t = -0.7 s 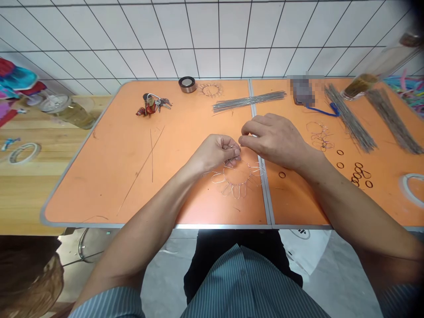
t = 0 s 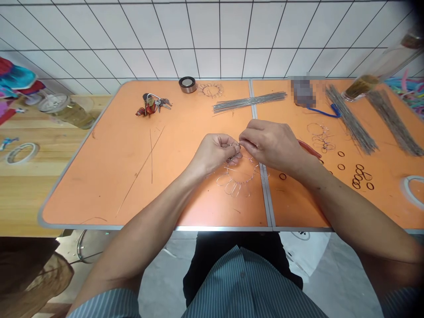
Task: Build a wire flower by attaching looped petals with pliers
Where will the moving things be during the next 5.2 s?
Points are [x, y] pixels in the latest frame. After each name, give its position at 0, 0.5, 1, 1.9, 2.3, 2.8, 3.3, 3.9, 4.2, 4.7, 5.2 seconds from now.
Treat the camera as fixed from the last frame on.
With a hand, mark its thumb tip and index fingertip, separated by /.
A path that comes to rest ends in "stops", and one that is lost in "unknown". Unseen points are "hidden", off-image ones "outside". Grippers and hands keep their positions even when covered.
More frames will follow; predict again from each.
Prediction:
left hand: [241, 148]/[240, 152] [240, 144]/[240, 149] [240, 149]/[240, 151] [244, 145]/[239, 147] [243, 145]/[238, 146] [241, 144]/[238, 146] [242, 144]/[238, 146] [241, 140]/[237, 142] [240, 140]/[236, 141] [241, 141]/[238, 143] [236, 137]/[235, 144]
right hand: [249, 138]/[249, 146] [246, 138]/[245, 144] [246, 147]/[248, 148] [238, 147]/[243, 142] [241, 144]/[243, 142] [240, 144]/[241, 143] [241, 141]/[243, 143] [236, 141]/[242, 138] [237, 147]/[242, 141] [238, 149]/[240, 143] [235, 151]/[238, 145]

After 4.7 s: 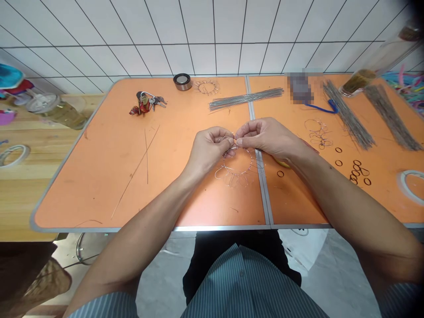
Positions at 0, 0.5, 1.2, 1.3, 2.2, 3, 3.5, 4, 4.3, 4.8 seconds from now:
wire flower ring with looped petals: [237, 162] [235, 163] [235, 162] [235, 162] [231, 158] [234, 158] [230, 155] [226, 151] [227, 151] [229, 155]
yellow-handled pliers: [276, 159] [276, 159] [276, 159] [276, 159] [276, 159] [276, 159] [276, 153] [274, 122] [263, 116] [261, 125]
left hand: [238, 139]/[234, 141] [232, 135]/[231, 142] [233, 134]/[232, 142] [233, 134]/[232, 143] [226, 127]/[225, 133] [232, 134]/[227, 137] [228, 130]/[225, 135] [224, 126]/[220, 131] [225, 126]/[221, 132] [228, 130]/[224, 135]
right hand: [235, 147]/[237, 141] [232, 149]/[234, 143] [235, 147]/[233, 133] [235, 148]/[234, 133] [231, 143]/[231, 144] [264, 132]/[264, 134] [275, 157]/[283, 157] [268, 137]/[280, 139] [252, 133]/[267, 131] [253, 133]/[252, 138]

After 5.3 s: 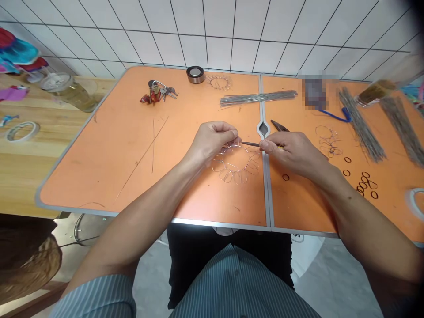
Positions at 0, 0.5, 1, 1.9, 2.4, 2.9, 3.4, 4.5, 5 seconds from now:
yellow-handled pliers: [263, 145] [262, 146] [260, 148] [259, 148] [259, 148] [259, 147] [260, 146] [269, 138] [262, 144]
right hand: [257, 143]/[266, 156] [259, 142]/[267, 158] [257, 143]/[268, 158] [257, 145]/[268, 158] [258, 145]/[269, 158] [258, 145]/[273, 158] [257, 142]/[270, 158] [268, 134]/[268, 147] [261, 142]/[268, 145]

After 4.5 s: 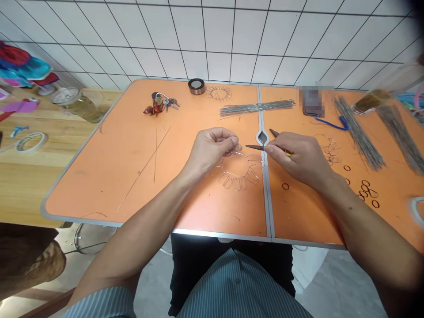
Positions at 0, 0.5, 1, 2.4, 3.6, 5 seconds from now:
yellow-handled pliers: [267, 148] [260, 154] [260, 153] [258, 155] [260, 152] [253, 170]
right hand: [265, 145]/[266, 156] [259, 153]/[267, 155] [257, 155]/[269, 153] [255, 157]/[268, 157] [262, 149]/[264, 156] [267, 157]/[255, 158]

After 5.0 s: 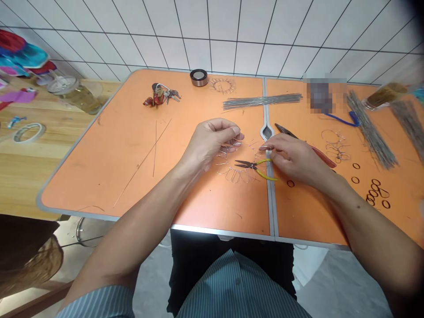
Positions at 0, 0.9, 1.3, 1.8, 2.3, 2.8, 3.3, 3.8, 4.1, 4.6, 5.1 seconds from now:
wire flower ring with looped petals: [240, 159] [247, 171] [251, 176] [254, 171] [252, 170] [252, 172] stops
left hand: [244, 128]/[238, 133] [255, 142]/[249, 145] [261, 149]/[253, 151] [258, 158]/[256, 154] [267, 160]/[255, 161] [262, 162]/[255, 164] [257, 157]/[254, 159] [257, 157]/[254, 159] [259, 157]/[254, 159] [261, 158]/[255, 161] [267, 158]/[257, 156]
right hand: [273, 153]/[260, 153] [259, 158]/[258, 162] [251, 156]/[256, 158] [257, 153]/[263, 155] [255, 154]/[260, 155] [258, 154]/[262, 154] stops

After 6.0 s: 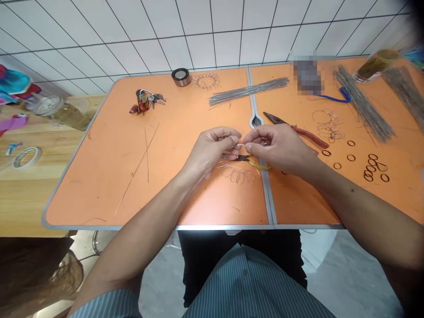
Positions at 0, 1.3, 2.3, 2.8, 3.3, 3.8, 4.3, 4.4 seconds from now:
wire flower ring with looped petals: [240, 161] [235, 151] [225, 136] [233, 143] [232, 145] stops
yellow-handled pliers: [248, 158] [248, 158] [254, 151] [269, 97] [249, 115] [247, 119] stops
left hand: [243, 139]/[240, 139] [233, 126]/[226, 133] [219, 108]/[213, 116] [226, 117]/[222, 125] stops
right hand: [244, 149]/[245, 147] [259, 137]/[258, 138] [258, 156]/[259, 157] [264, 107]/[270, 120] [249, 119]/[267, 129] [246, 123]/[267, 125] stops

